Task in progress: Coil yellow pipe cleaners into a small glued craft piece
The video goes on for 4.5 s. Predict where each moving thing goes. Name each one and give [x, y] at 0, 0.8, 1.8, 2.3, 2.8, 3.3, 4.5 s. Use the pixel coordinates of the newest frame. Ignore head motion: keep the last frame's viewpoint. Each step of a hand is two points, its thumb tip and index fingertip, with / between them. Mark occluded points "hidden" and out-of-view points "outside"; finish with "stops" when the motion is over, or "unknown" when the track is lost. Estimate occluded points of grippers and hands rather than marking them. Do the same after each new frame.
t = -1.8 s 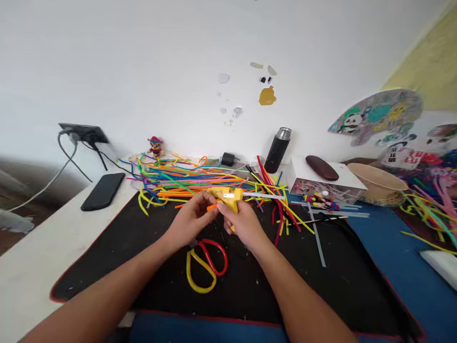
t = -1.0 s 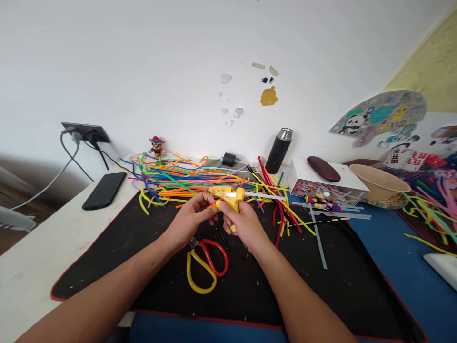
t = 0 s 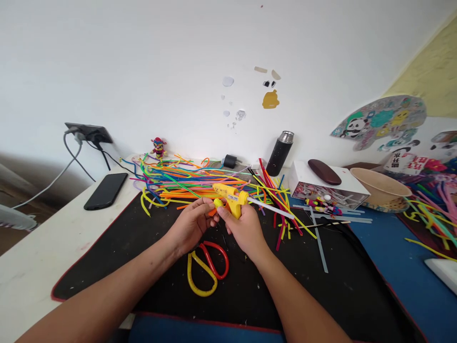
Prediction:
orange and yellow coiled craft piece: [217, 204] [216, 211] [215, 204] [216, 210] stops

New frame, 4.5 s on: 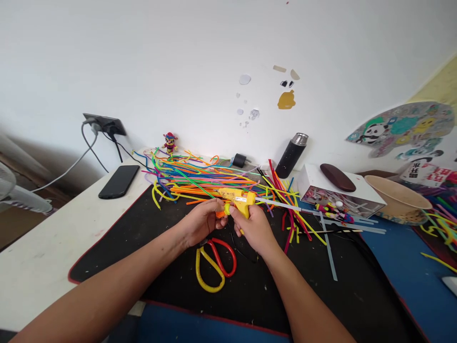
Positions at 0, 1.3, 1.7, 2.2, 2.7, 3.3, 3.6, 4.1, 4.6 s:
left hand: [226, 210]/[222, 210] [227, 206]/[228, 208] [228, 203]/[230, 203] stops

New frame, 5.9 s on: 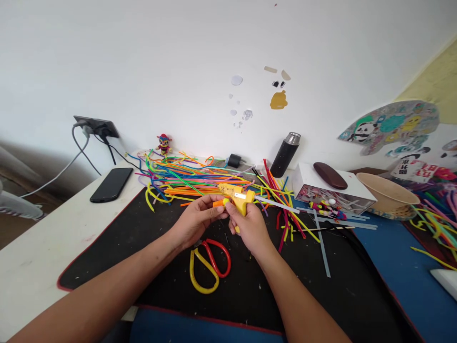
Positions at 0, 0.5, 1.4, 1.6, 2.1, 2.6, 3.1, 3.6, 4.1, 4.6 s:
left hand: [225, 208]/[225, 201] [224, 208]/[225, 200] [223, 207]/[224, 203] [224, 206]/[225, 202] [221, 201]/[223, 197] [221, 198]/[220, 205] [224, 205]/[221, 206] [225, 205]/[220, 208] [221, 201]/[221, 204] [225, 204]/[220, 204]

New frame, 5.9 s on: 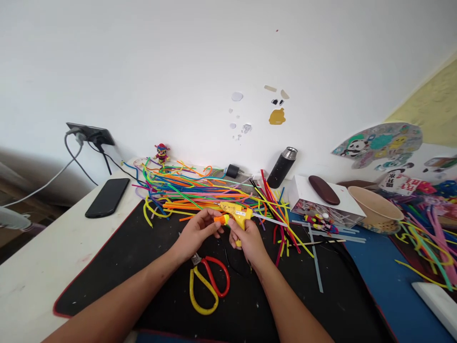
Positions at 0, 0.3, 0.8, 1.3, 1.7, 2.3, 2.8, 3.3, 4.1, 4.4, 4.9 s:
yellow hot glue gun: [239, 213] [239, 213] [249, 207] [245, 211] [207, 225] [151, 237] [138, 247] [159, 239] [157, 251] [152, 266] [152, 266]
orange and yellow coiled craft piece: [222, 220] [222, 220] [206, 203] [167, 180] [156, 195] [148, 202] [159, 207] [154, 204] [164, 207] [163, 206] [168, 207]
left hand: [223, 222]/[222, 218] [224, 224]/[220, 218] [210, 207]/[203, 202] [172, 185]/[163, 183] [158, 199]/[154, 194] [144, 207]/[146, 201] [156, 212]/[157, 207] [153, 207]/[153, 203] [164, 210]/[161, 206] [163, 209]/[160, 206] [168, 210]/[166, 206]
right hand: [229, 219]/[233, 227] [229, 218]/[231, 224] [240, 212]/[236, 221] [234, 215]/[234, 227] [206, 231]/[207, 233] [171, 243]/[178, 235] [161, 254]/[169, 241] [172, 247]/[179, 245] [155, 266]/[176, 248] [170, 254]/[181, 239] [273, 215]/[275, 213]

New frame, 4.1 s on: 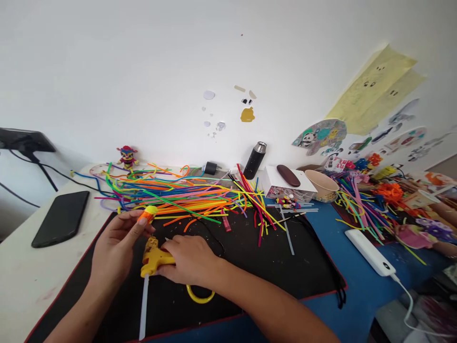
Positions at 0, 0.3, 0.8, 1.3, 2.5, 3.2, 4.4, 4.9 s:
yellow hot glue gun: [154, 258] [169, 273] stops
orange and yellow coiled craft piece: [148, 215] [147, 214] [153, 214] [167, 214] [174, 214] [189, 220] [192, 230] [191, 237]
yellow pipe cleaner: [270, 215] [270, 215] [266, 213] [263, 210] [270, 236] [222, 248] [239, 274] [244, 275]
left hand: [149, 218]/[144, 215] [148, 217]/[142, 215] [154, 217]/[149, 214] [166, 218]/[162, 215] [175, 218]/[171, 214] [186, 223]/[189, 217] [190, 229]/[191, 223] [194, 232]/[193, 235]
right hand: [146, 276]/[165, 253] [162, 260]/[171, 243] [253, 203]/[254, 201] [260, 207]/[261, 209] [257, 217]/[259, 224] [217, 249]/[223, 254] [209, 240]/[208, 247] [208, 257]/[208, 264]

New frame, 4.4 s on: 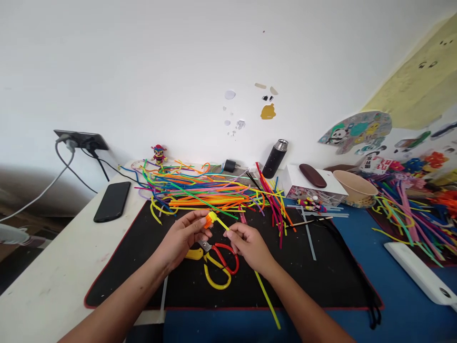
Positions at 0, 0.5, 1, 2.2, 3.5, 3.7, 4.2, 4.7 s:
orange and yellow coiled craft piece: [210, 220] [209, 226] [211, 248] [220, 239] [217, 230] [217, 230] [216, 231] [210, 227]
yellow pipe cleaner: [253, 267] [258, 269] [253, 257] [251, 275] [252, 281] stops
left hand: [208, 219]/[209, 214] [212, 222]/[211, 225] [217, 240]/[213, 249] [217, 239]/[217, 234] [217, 235]/[212, 229] [216, 231]/[212, 228] [216, 234]/[212, 230] [211, 230]/[205, 227]
right hand: [225, 231]/[224, 238] [224, 247]/[224, 254] [225, 250]/[225, 255] [219, 245]/[223, 254] [220, 241]/[222, 249] stops

